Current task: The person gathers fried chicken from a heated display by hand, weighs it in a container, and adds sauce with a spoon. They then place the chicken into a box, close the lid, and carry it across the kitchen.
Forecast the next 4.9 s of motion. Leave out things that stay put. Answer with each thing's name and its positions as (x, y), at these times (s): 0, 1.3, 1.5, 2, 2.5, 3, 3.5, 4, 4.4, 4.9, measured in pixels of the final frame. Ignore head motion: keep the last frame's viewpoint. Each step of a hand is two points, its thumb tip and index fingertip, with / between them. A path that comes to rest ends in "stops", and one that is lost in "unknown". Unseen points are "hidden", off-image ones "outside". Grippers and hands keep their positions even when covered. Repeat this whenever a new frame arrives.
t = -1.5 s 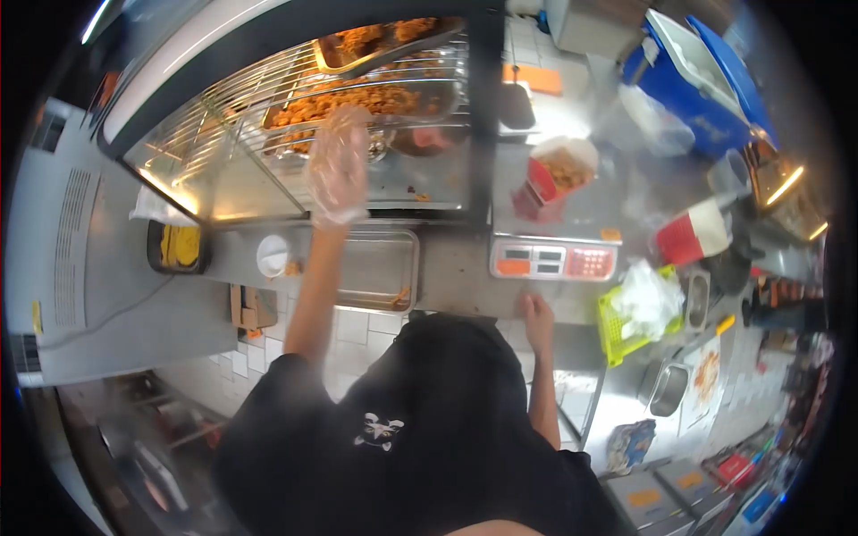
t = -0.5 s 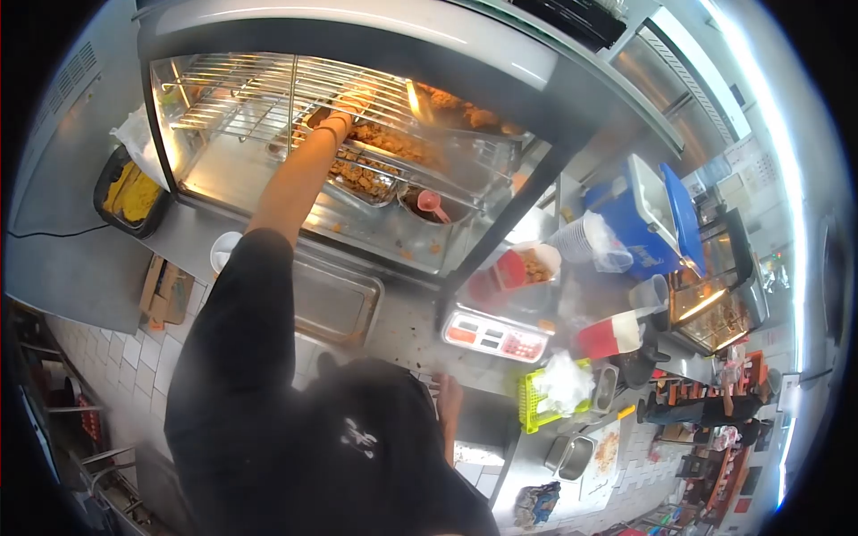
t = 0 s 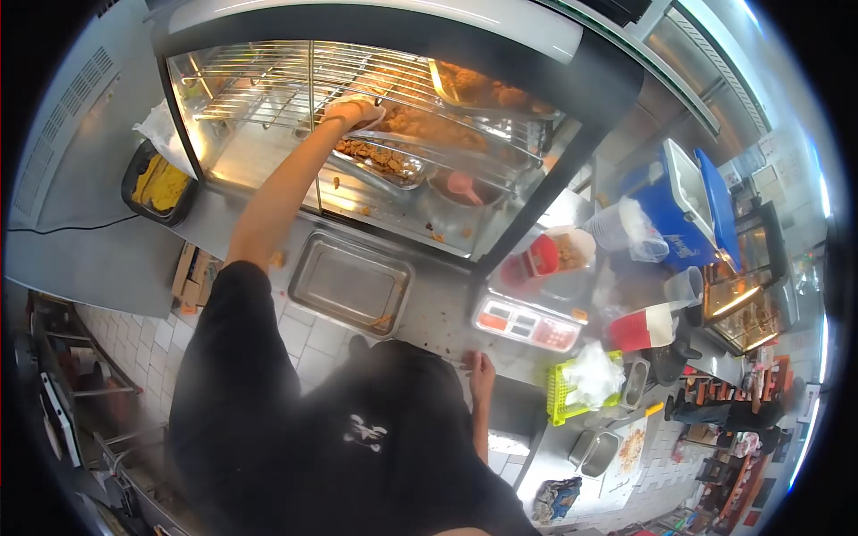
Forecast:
handful of fried chicken pieces: (367, 114) (403, 129) (413, 133) (581, 254) (587, 236) (593, 232) (587, 226) hidden hidden hidden
left hand: (379, 110)/(365, 121) (435, 143)/(424, 129) (433, 153)/(430, 131) (584, 263)/(584, 250) (592, 246)/(600, 233) (593, 247)/(597, 241) (583, 237)/(589, 231) (568, 265)/(573, 253) (571, 290)/(576, 281) (367, 344)/(364, 343)
right hand: (479, 352)/(469, 354) (481, 349)/(471, 350) (481, 350)/(473, 350) (481, 350)/(473, 350) (487, 348)/(474, 348) (488, 349)/(477, 348) (487, 350)/(476, 349) (494, 348)/(486, 347) (551, 286)/(583, 269) (532, 269)/(546, 256)

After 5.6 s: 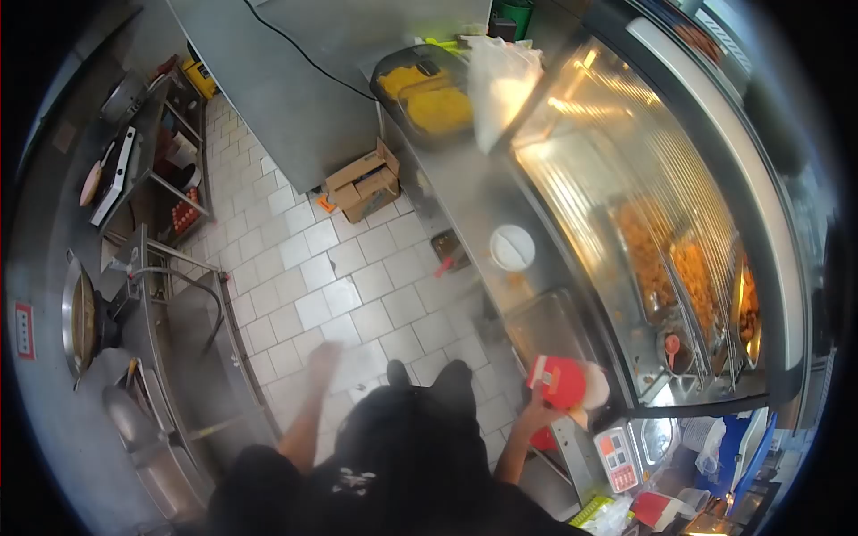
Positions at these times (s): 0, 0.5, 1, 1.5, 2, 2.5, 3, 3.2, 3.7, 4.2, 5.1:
red and white takeout box: (566, 383) (474, 196) (451, 117) (409, 34) (407, 50) stops
small steel pan lid: hidden hidden (486, 59) (486, 59) (487, 57) (514, 52) (461, 43) (452, 53) stops
left hand: (339, 349)/(337, 347) (380, 199)/(381, 205) (388, 50)/(390, 55) (388, 38)/(393, 45) (395, 32)/(392, 32) (409, 19)/(410, 19) (418, 22)/(418, 26) (420, 23)/(420, 26) (436, 29)/(438, 33) (405, 30)/(406, 34) (399, 32)/(400, 37)
right hand: (542, 380)/(566, 384) (454, 207)/(475, 201) (425, 123)/(445, 119) (411, 40)/(427, 28) (486, 52)/(491, 59) (510, 48)/(516, 60) (459, 42)/(469, 49) (454, 52)/(460, 55) (464, 60)/(477, 60) (486, 59)/(486, 62) (491, 64)/(494, 66)

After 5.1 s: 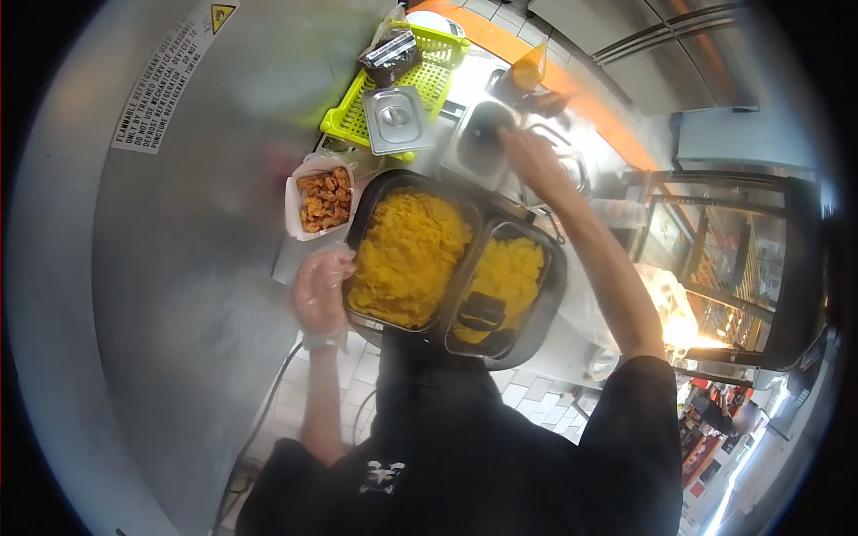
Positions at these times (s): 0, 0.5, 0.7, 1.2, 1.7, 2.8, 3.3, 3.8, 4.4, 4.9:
red and white takeout box: (320, 198) (320, 198) (323, 197) (323, 201) (330, 200) (423, 115) (492, 110) (490, 107) (486, 103) (480, 103)
long-handled sauce spoon: hidden (493, 146) (495, 153) (507, 150) (532, 134) (549, 130) (607, 101) (571, 113) (562, 100) (563, 111)
left hand: (337, 264)/(344, 262) (313, 256)/(293, 239) (315, 231)/(300, 213) (347, 237)/(335, 199) (345, 225)/(304, 191) (448, 163)/(392, 114) (505, 154)/(462, 111) (508, 155)/(461, 105) (504, 152)/(450, 102) (498, 154)/(442, 101)
right hand: (508, 140)/(512, 138) (508, 141)/(506, 140) (514, 155)/(507, 147) (538, 155)/(533, 152) (560, 156)/(549, 150) (571, 166)/(561, 163) (646, 157)/(634, 147) (625, 174)/(611, 154) (614, 152)/(607, 138) (627, 160)/(619, 146)

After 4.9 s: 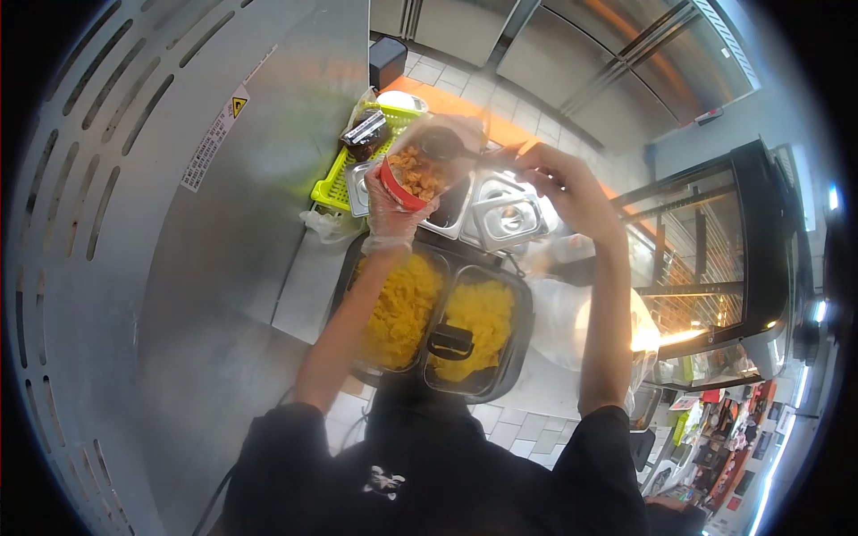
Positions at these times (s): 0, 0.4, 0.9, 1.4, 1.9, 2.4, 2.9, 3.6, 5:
red and white takeout box: (425, 163) (427, 166) (429, 164) (429, 165) (425, 166) (429, 167) (429, 167) (421, 162) (399, 159)
long-handled sauce spoon: (469, 153) (476, 128) (473, 134) (475, 153) (486, 154) (467, 162) (462, 149) (479, 136) (471, 124)
left hand: (442, 201)/(393, 165) (447, 206)/(397, 163) (447, 202)/(400, 163) (448, 204)/(398, 163) (387, 190)/(397, 155) (422, 194)/(402, 160) (440, 205)/(399, 154) (442, 204)/(393, 162) (419, 196)/(367, 161)
right hand: (530, 178)/(520, 168) (530, 156)/(520, 151) (527, 159)/(519, 151) (544, 172)/(531, 162) (541, 169)/(533, 159) (533, 173)/(522, 166) (525, 167)/(512, 160) (532, 149)/(525, 145) (518, 164)/(502, 162)

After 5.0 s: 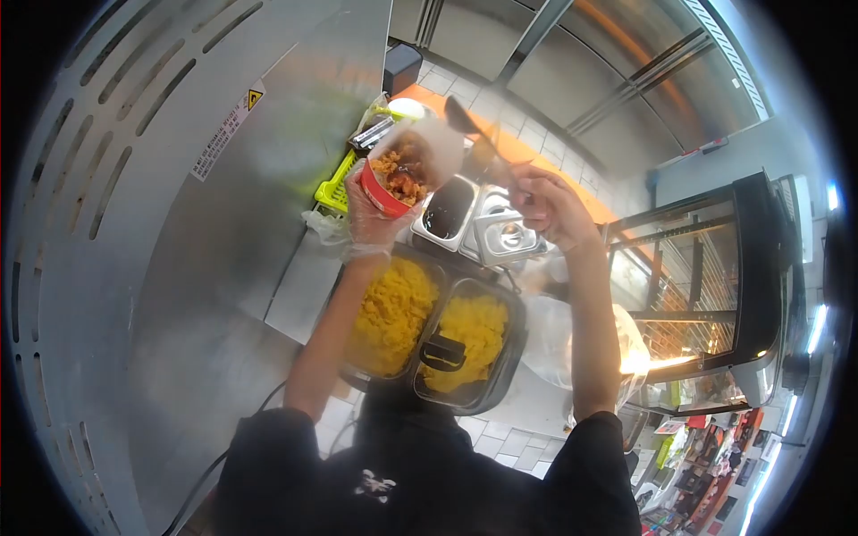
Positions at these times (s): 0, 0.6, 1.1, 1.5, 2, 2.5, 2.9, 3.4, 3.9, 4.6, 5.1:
red and white takeout box: (408, 167) (354, 179) (349, 186) (358, 181) (393, 162) (409, 161) (464, 160) (468, 165) (466, 169) (463, 173) (465, 176)
long-handled sauce spoon: (483, 139) (468, 206) (468, 226) (478, 220) (499, 192) (512, 177) (532, 143) (524, 152) (515, 137) (516, 157) (516, 191)
left hand: (424, 206)/(376, 167) (379, 221)/(324, 187) (376, 228)/(320, 190) (385, 222)/(333, 184) (419, 206)/(365, 170) (436, 197)/(381, 162) (480, 197)/(435, 157) (427, 162)/(453, 152) (480, 209)/(435, 164) (476, 215)/(429, 163) (473, 220)/(426, 164)
right hand: (526, 182)/(510, 180) (472, 207)/(473, 209) (482, 231)/(482, 229) (500, 232)/(494, 232) (515, 217)/(509, 213) (537, 211)/(529, 205) (571, 187)/(561, 180) (566, 187)/(558, 184) (559, 177)/(553, 170) (566, 190)/(560, 180) (571, 212)/(566, 201)

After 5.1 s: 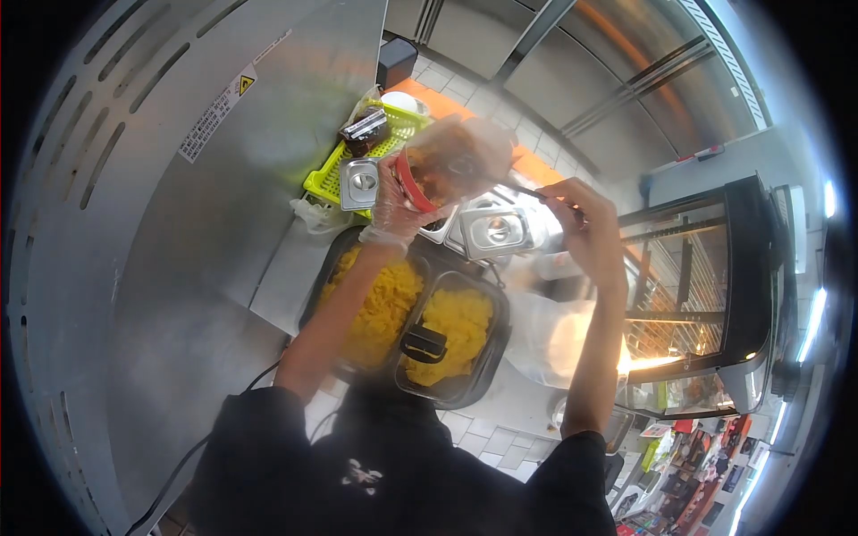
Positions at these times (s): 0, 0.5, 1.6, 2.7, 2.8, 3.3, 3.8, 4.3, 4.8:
red and white takeout box: (449, 166) (449, 169) (449, 173) (442, 171) (441, 170) (440, 167) (435, 163) (428, 165) (427, 163)
long-handled sauce spoon: (499, 181) (503, 184) (510, 182) (489, 161) (489, 164) (498, 148) (507, 127) (484, 161) (488, 165)
right hand: (553, 203)/(548, 192) (561, 201)/(557, 192) (574, 203)/(569, 196) (543, 189)/(535, 180) (545, 194)/(538, 181) (551, 183)/(543, 174) (565, 175)/(556, 165) (540, 191)/(529, 179) (540, 190)/(533, 181)

